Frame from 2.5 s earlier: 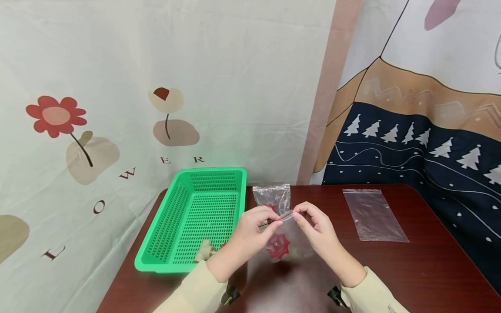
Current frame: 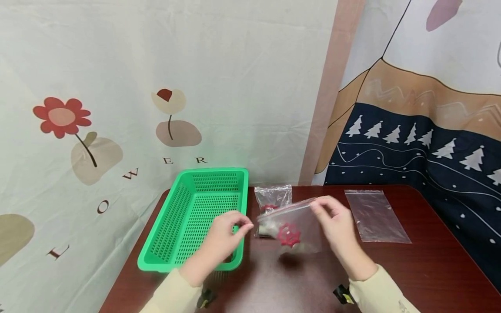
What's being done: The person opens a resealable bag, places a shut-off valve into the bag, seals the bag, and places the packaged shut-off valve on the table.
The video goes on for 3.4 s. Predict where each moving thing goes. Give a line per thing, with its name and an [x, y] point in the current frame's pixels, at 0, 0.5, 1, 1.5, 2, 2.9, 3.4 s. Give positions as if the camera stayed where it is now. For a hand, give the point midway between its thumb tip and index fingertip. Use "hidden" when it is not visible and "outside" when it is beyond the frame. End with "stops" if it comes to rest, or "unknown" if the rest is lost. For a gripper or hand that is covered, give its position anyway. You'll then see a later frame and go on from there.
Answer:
clear zip bag containing a red-handled valve: [292, 230] [338, 210] [327, 220] [321, 219] [320, 215] [329, 210] [326, 210]
left hand: [243, 227] [201, 215] [143, 219] [145, 232] stops
right hand: [309, 203] [343, 185] [331, 194] [325, 195] [326, 186] [340, 187] [324, 200]

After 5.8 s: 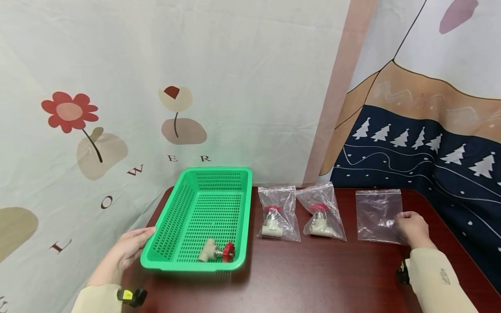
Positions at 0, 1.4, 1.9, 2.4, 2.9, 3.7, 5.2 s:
clear resealable bag: hidden [327, 201] [320, 221] [309, 240] [303, 245] [288, 243] [285, 231]
left hand: [147, 230] [146, 220] [204, 208] [266, 233] [269, 245] [277, 238] [266, 231]

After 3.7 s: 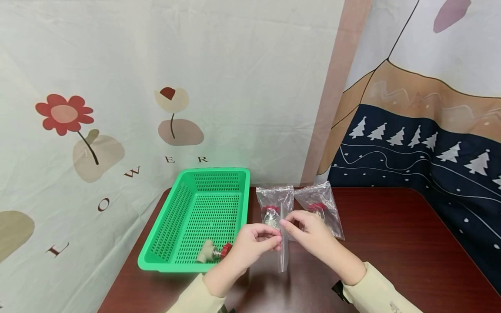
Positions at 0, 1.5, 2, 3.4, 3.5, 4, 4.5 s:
clear resealable bag: [285, 243] [283, 231] [279, 222] [279, 222] [279, 224] [285, 229] [282, 229]
left hand: [274, 238] [264, 231] [252, 228] [255, 233] [259, 233] [265, 234] [260, 233]
right hand: [276, 226] [283, 239] [297, 232] [294, 222] [292, 222] [290, 222] [288, 220]

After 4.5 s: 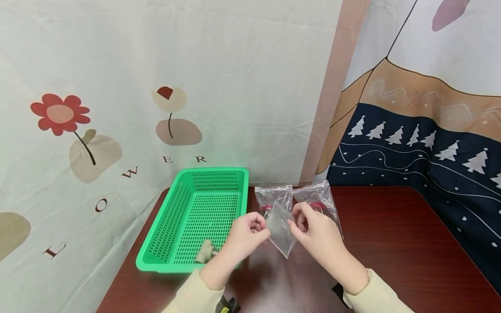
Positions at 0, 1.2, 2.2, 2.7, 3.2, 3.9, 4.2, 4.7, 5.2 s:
clear resealable bag: [281, 229] [280, 218] [317, 220] [315, 223] [312, 225] [309, 229] [307, 229] [308, 228] [308, 222]
beige shut-off valve with red handwheel: [207, 251] [207, 251] [207, 251] [207, 251] [217, 252] [219, 243] [219, 233] [218, 232] [220, 204]
left hand: [259, 233] [265, 227] [214, 230] [214, 242] [212, 252] [214, 241] [214, 227] [212, 227] [212, 197]
right hand: [287, 220] [296, 215] [324, 198] [324, 200] stops

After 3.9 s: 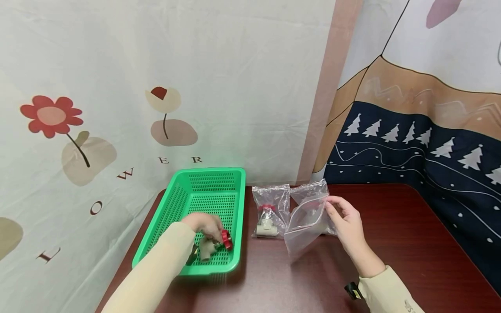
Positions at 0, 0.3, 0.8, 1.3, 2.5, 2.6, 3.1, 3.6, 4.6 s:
clear resealable bag: [306, 228] [304, 228] [305, 227] [305, 222] [294, 199] [291, 201] [278, 218] stops
beige shut-off valve with red handwheel: [214, 245] [214, 235] [213, 233] [215, 205] [216, 199] [218, 200] [234, 205] [244, 211] [254, 214]
left hand: [212, 242] [211, 228] [209, 228] [208, 198] [206, 194] [208, 194] [223, 199] [235, 205] [242, 209]
right hand: [319, 203] [318, 204] [319, 204] [320, 203] [306, 205] [302, 209] [289, 221] [285, 223] [272, 231]

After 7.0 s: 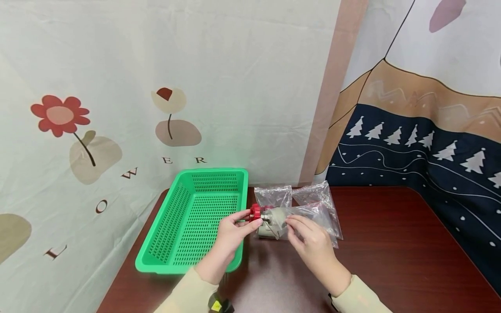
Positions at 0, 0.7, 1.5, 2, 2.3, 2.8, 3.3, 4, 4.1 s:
clear resealable bag: [296, 223] [293, 223] [301, 221] [297, 232] [296, 235] [293, 232] [297, 232] [301, 227] [301, 227]
beige shut-off valve with red handwheel: [268, 218] [269, 217] [273, 218] [276, 227] [278, 231] [283, 230] [286, 230] [294, 232] [295, 232]
left hand: [249, 215] [251, 216] [258, 218] [263, 223] [266, 226] [269, 225] [263, 225] [270, 241] [272, 243]
right hand: [281, 223] [285, 218] [274, 220] [274, 220] [273, 219] [279, 213] [286, 210] [300, 199] [299, 199]

